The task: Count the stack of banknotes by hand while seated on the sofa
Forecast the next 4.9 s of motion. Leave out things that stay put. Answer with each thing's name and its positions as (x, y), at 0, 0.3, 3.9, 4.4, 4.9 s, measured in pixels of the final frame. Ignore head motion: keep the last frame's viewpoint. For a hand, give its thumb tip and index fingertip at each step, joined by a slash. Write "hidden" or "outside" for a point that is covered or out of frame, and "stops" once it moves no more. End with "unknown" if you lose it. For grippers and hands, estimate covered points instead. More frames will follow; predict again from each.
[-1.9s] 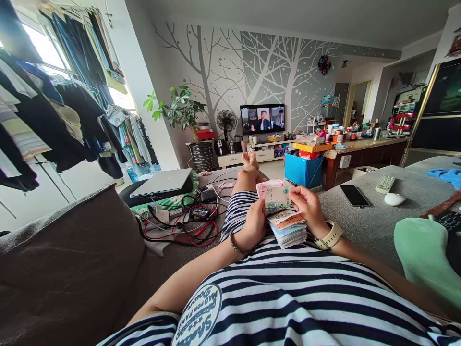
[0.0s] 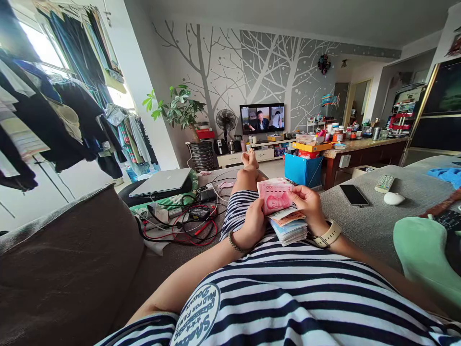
stack of banknotes: (282, 210) (283, 208) (291, 201) stops
left hand: (267, 199)/(269, 202) (268, 198)/(270, 202) (275, 191)/(277, 194) (278, 189)/(279, 191) (282, 186)/(278, 190)
right hand: (286, 191)/(288, 195) (288, 190)/(290, 196) (295, 182)/(298, 189) (296, 181)/(297, 185) (299, 177)/(302, 187)

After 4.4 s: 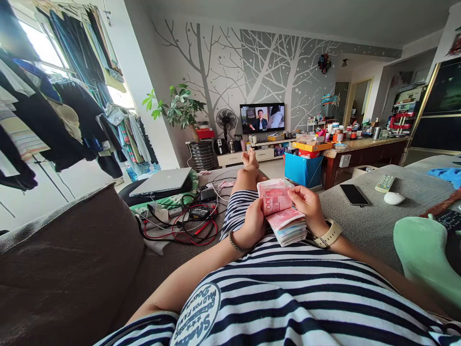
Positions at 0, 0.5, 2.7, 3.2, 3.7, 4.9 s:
stack of banknotes: (282, 210) (283, 209) (288, 204) stops
right hand: (287, 192)/(288, 196) (291, 188)/(293, 198) (294, 183)/(297, 191) (300, 179)/(299, 190) (295, 181)/(300, 190) (299, 178)/(300, 187)

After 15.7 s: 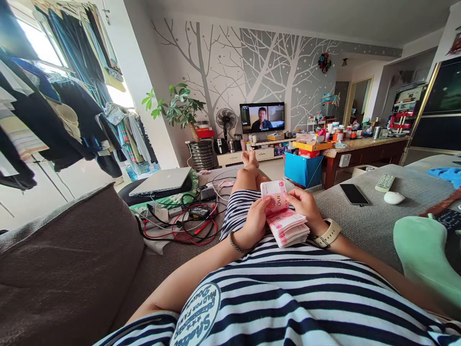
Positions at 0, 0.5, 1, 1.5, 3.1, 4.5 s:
stack of banknotes: (282, 212) (282, 212) (283, 213) (282, 220) (284, 196) (278, 198)
left hand: (275, 198)/(273, 201) (272, 197)/(272, 201) (274, 196)/(274, 199) (253, 184)/(271, 188) (279, 195)/(287, 198) unknown
right hand: (283, 194)/(286, 202) (283, 194)/(286, 200) (284, 194)/(286, 200) (286, 197)/(280, 200) (295, 186)/(280, 187) (275, 202)/(274, 191)

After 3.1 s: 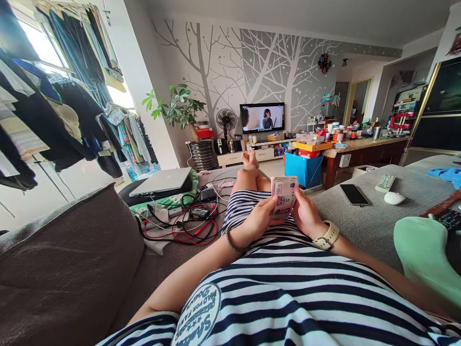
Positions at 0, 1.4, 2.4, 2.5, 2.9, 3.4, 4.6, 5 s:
stack of banknotes: (283, 197) (277, 199) (263, 192) (262, 191) (266, 191) (267, 193) (290, 192) (288, 193)
right hand: (294, 187)/(280, 187) (275, 203)/(274, 192) (270, 218)/(268, 207) (270, 216)/(269, 207) (270, 214)/(271, 205) (271, 215)/(272, 208) (288, 196)/(282, 188) (293, 190)/(283, 184)

